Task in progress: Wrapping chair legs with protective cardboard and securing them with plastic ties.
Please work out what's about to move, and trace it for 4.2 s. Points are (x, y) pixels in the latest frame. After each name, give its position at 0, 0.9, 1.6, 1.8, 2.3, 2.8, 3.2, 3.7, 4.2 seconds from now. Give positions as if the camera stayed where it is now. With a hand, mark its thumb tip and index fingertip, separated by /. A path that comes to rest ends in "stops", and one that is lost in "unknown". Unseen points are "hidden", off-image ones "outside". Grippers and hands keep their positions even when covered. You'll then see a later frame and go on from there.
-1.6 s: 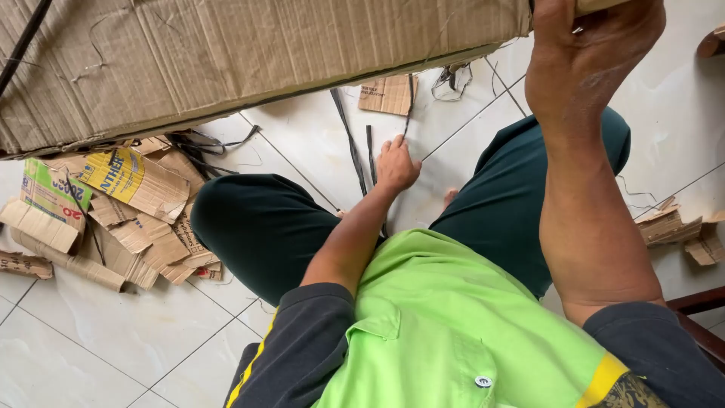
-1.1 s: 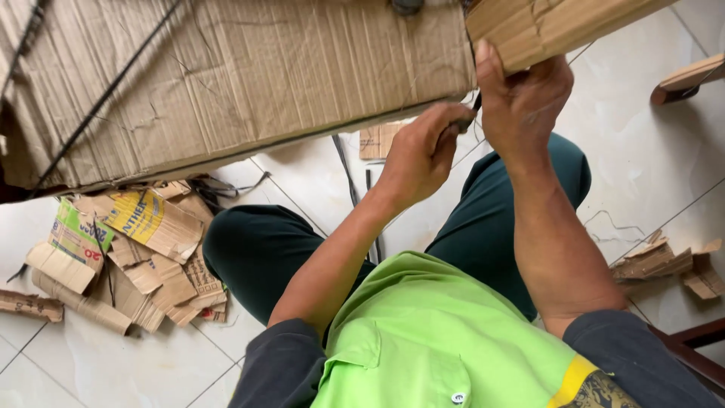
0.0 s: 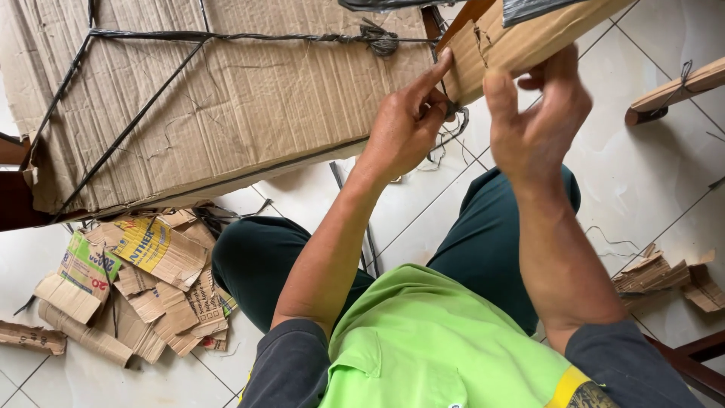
black plastic tie: (451, 111) (462, 113) (444, 120) (443, 119) (438, 126) (424, 91) (430, 68) (447, 65) (463, 94)
left hand: (437, 107)/(447, 51) (437, 102)/(451, 55) (443, 99)/(449, 55) (437, 99)/(449, 55) (434, 123)/(447, 57) (441, 75)/(458, 67) (460, 64)/(463, 63) (445, 60)/(419, 29) (446, 47)/(449, 19)
right hand: (497, 72)/(517, 46) (461, 128)/(448, 137) (462, 111)/(496, 96) (466, 96)/(499, 92) (457, 122)/(486, 98) (449, 130)/(452, 141) (474, 112)/(469, 128) (469, 103)/(468, 115) (476, 104)/(474, 114)

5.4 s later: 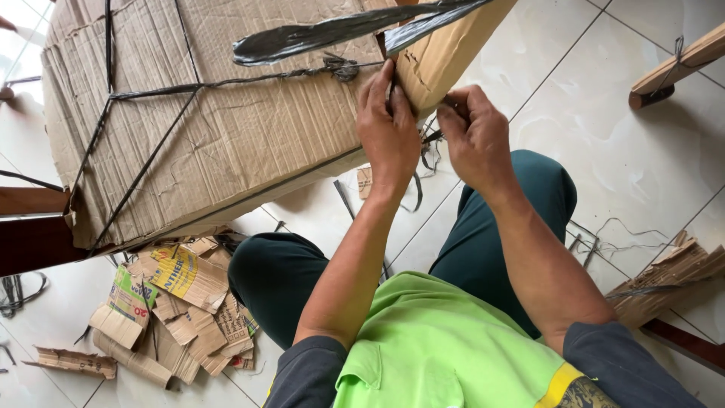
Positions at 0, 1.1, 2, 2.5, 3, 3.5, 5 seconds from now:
black plastic tie: (423, 130) (433, 131) (422, 130) (426, 132) (424, 125) (420, 126) (421, 114)
left hand: (394, 89)/(388, 62) (440, 129)/(449, 135) (429, 139)/(429, 115) (423, 137)/(449, 133) (420, 130)/(435, 145) (419, 131)/(429, 151) (433, 127)/(437, 132)
right hand: (439, 108)/(441, 107) (444, 168)/(440, 179) (439, 171)/(437, 174) (457, 140)/(456, 137) (437, 122)/(429, 140) (420, 120)/(420, 139) (431, 136)/(423, 148)

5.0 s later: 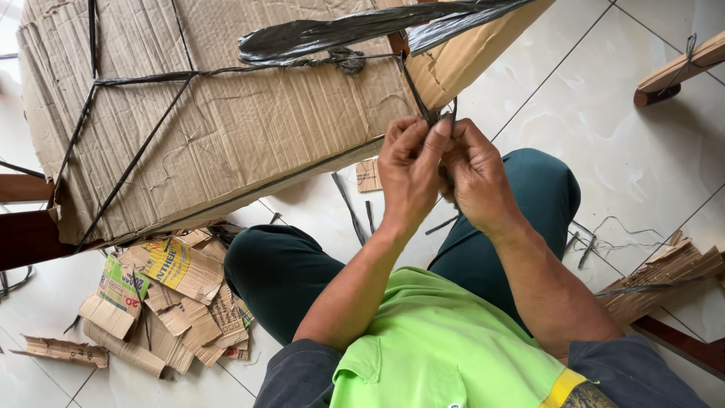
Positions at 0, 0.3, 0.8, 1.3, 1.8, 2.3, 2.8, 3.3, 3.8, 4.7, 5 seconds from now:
black plastic tie: (433, 114) (437, 124) (427, 112) (435, 114) (425, 121) (418, 114) (416, 120) (423, 123) (421, 121) (432, 123) (432, 124)
left hand: (444, 129)/(448, 134) (400, 105)/(411, 101) (358, 97)/(377, 102) (424, 126)/(423, 118) (414, 141)/(415, 151) (422, 132)/(424, 129) (401, 131)/(391, 121) (415, 142)/(405, 123) (412, 135)/(390, 109) (422, 139)/(404, 109) (423, 136)/(402, 105)
right hand: (443, 138)/(432, 150) (455, 132)/(452, 128) (473, 93)/(469, 110) (464, 141)/(444, 127) (436, 143)/(422, 122) (428, 144)/(415, 124) (425, 136)/(420, 120) (429, 129)/(428, 134) (437, 127)/(430, 122) (448, 125)/(444, 122) (443, 137)/(446, 128)

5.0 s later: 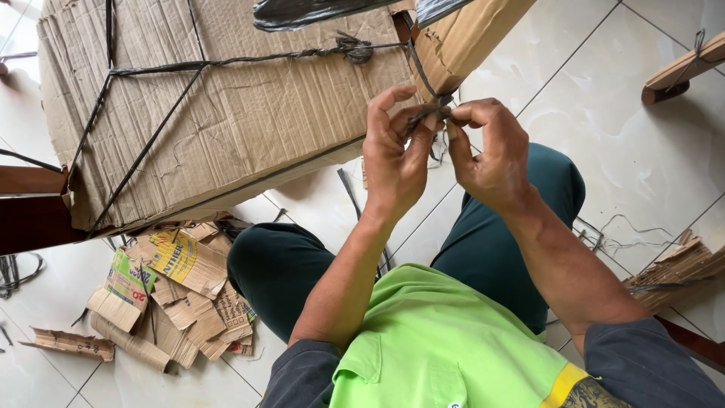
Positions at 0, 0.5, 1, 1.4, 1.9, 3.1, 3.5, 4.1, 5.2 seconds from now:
left hand: (430, 120)/(410, 88) (440, 119)/(418, 87) (436, 121)/(414, 87) (435, 118)/(416, 82) (434, 114)/(418, 83) (432, 106)/(416, 78) (433, 110)/(423, 78) (404, 111)/(394, 97) (274, 163)/(266, 148)
right hand: (450, 122)/(453, 112) (466, 109)/(461, 105) (472, 107)/(462, 97) (460, 109)/(448, 97) (452, 108)/(459, 104) (446, 117)/(442, 99) (458, 115)/(453, 106) (506, 89)/(501, 80) (325, 160)/(318, 155)

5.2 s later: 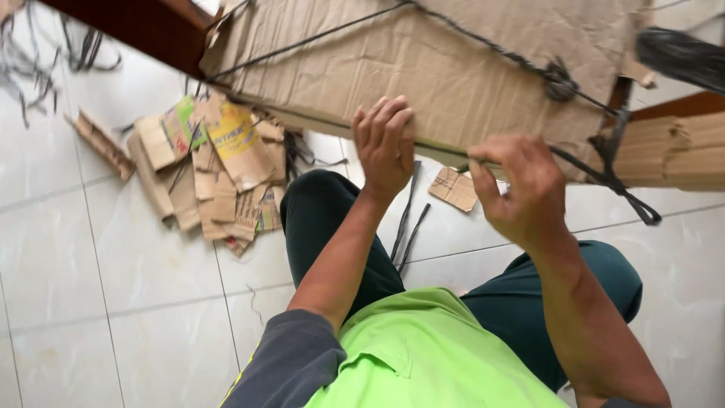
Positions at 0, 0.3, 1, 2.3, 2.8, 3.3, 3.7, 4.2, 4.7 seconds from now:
long folded cardboard piece: outside outside outside outside outside outside outside outside (551, 350)
black plastic tie: outside outside outside outside outside outside outside outside (567, 339)
left hand: (410, 127)/(415, 110) (406, 128)/(412, 108) (409, 126)/(414, 107) (308, 80)/(306, 49) (312, 81)/(311, 57) (312, 80)/(314, 65) (313, 70)/(300, 68) unknown
right hand: (475, 162)/(474, 155) (448, 124)/(445, 121) (453, 128)/(445, 123) (454, 128)/(450, 130) (451, 131)/(445, 140) (447, 190)/(445, 174) outside outside (517, 378)/(522, 386)

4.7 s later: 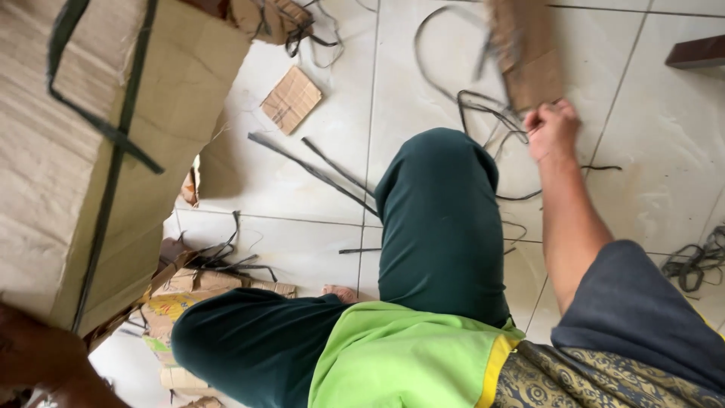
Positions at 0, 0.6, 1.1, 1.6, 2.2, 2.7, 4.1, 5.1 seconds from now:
long folded cardboard piece: (526, 51) (364, 124) (158, 379) outside outside outside hidden hidden
black plastic tie: (481, 57) (387, 140) (341, 22) (341, 22) (341, 22) (341, 22) (341, 22) (320, 93)
right hand: (541, 108)/(552, 106) (471, 79)/(462, 71) (238, 258)/(262, 243) (110, 387)/(87, 303) outside outside (408, 84)/(424, 75) (402, 170)/(414, 163)

